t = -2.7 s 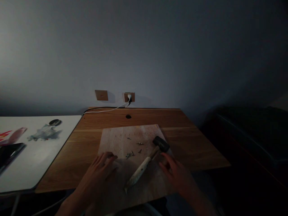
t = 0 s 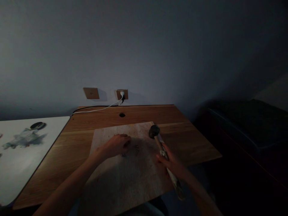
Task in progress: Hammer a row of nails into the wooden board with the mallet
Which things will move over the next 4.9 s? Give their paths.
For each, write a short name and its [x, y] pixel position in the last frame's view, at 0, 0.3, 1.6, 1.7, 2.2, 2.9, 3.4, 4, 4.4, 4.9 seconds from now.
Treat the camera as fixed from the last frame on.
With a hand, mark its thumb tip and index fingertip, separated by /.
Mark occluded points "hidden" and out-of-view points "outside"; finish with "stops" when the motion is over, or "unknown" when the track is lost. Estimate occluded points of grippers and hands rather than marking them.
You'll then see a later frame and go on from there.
black-headed mallet with white handle: [164, 154] [167, 154] [195, 120] [201, 113] [166, 129] [166, 130] [165, 141] [165, 142] [164, 142] [163, 141]
left hand: [125, 146]/[128, 146] [131, 140]/[134, 140] [143, 134]/[145, 133] [144, 134]/[147, 131] [146, 130]/[148, 128] [144, 128]/[144, 126] [145, 129]/[145, 128] [145, 129]/[148, 128] [144, 130]/[147, 129] [143, 131]/[147, 126]
right hand: [158, 153]/[158, 143] [162, 155]/[160, 152] unknown

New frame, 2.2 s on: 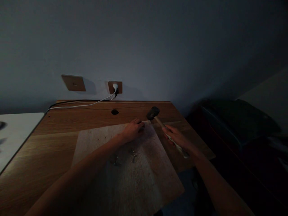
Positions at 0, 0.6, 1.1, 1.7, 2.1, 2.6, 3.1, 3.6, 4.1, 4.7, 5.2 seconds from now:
black-headed mallet with white handle: [166, 132] [166, 133] [165, 145] [163, 145] [163, 146] [162, 145] [160, 150] stops
left hand: [142, 130]/[144, 128] [140, 128]/[140, 126] [141, 129]/[141, 128] [141, 130]/[144, 129] [140, 131]/[143, 130] [139, 131]/[143, 126] [140, 132]/[144, 125] [140, 132]/[144, 124] [139, 132]/[143, 123] [138, 132]/[143, 123] [136, 138]/[138, 133]
right hand: [162, 128]/[161, 131] [161, 130]/[160, 132] [163, 145]/[160, 141] [162, 146]/[160, 140] [162, 146]/[160, 140] [158, 147]/[156, 139] [156, 153]/[155, 141] [156, 154]/[154, 142] [156, 155]/[154, 142] [156, 155]/[154, 142] [157, 153]/[156, 143]

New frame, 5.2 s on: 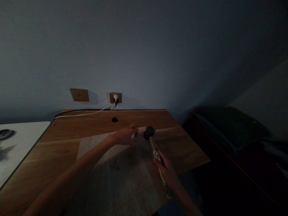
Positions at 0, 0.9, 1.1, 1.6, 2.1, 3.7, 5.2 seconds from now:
black-headed mallet with white handle: [157, 155] [156, 154] [155, 155] [155, 155] hidden [146, 160] [150, 161]
left hand: [134, 144]/[136, 138] [129, 137]/[133, 136] [130, 137]/[134, 136] [130, 137]/[134, 136] [131, 138]/[136, 136] [129, 139]/[135, 132] [128, 163]/[132, 159]

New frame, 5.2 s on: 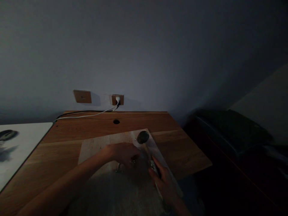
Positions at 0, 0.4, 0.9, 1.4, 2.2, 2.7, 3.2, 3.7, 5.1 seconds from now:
black-headed mallet with white handle: [153, 164] [152, 164] [152, 163] [151, 163] [143, 163] [143, 163] [143, 163] [143, 163] [146, 162]
small metal nail: hidden hidden [133, 154] [133, 154] [133, 154] [133, 154] [133, 154] [133, 154] [121, 137]
left hand: [130, 166]/[134, 162] [130, 153]/[132, 153] [126, 141]/[130, 140] [128, 142]/[130, 140] [128, 142]/[129, 140] [128, 142]/[128, 140] [128, 142]/[128, 141] [127, 142]/[128, 140] [121, 140]/[124, 142]
right hand: [149, 167]/[148, 156] [150, 165]/[149, 156] [150, 165]/[148, 155] [149, 165]/[148, 155] [141, 165]/[140, 155] [140, 166]/[140, 155] [141, 166]/[140, 155] [141, 166]/[140, 155] [143, 164]/[142, 155]

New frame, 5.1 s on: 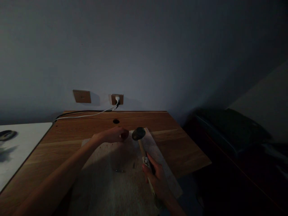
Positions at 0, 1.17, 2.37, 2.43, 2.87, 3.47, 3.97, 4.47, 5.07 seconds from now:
black-headed mallet with white handle: [146, 161] [140, 164] [139, 162] [140, 163] [138, 164] [139, 164] [138, 165] [138, 165] [140, 162]
small metal nail: [121, 136] hidden hidden hidden hidden hidden hidden hidden [123, 142]
left hand: [121, 140]/[124, 141] [122, 142]/[124, 142] [121, 142]/[123, 141] [121, 143]/[123, 142] [121, 143]/[123, 141] [121, 142]/[122, 142] [120, 143]/[122, 142] [120, 142]/[122, 141] [116, 163]/[115, 163]
right hand: [142, 163]/[142, 154] [137, 167]/[134, 156] [137, 165]/[135, 156] [138, 165]/[136, 156] [137, 167]/[136, 155] [137, 167]/[135, 156] [136, 167]/[135, 155] [136, 166]/[135, 155] [138, 164]/[136, 155]

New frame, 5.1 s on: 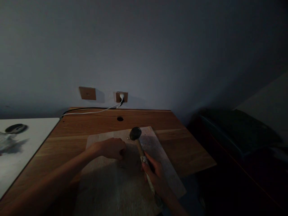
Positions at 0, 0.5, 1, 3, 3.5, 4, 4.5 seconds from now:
black-headed mallet with white handle: [144, 160] [144, 160] [144, 160] [138, 164] [138, 164] [137, 163] [155, 154]
left hand: [120, 159]/[119, 158] [116, 139]/[119, 139] [118, 139]/[123, 137] unknown
right hand: [142, 161]/[140, 153] [142, 161]/[139, 152] [143, 162]/[140, 152] [136, 166]/[133, 154] [136, 167]/[134, 153] [136, 166]/[134, 153] [154, 153]/[152, 154]

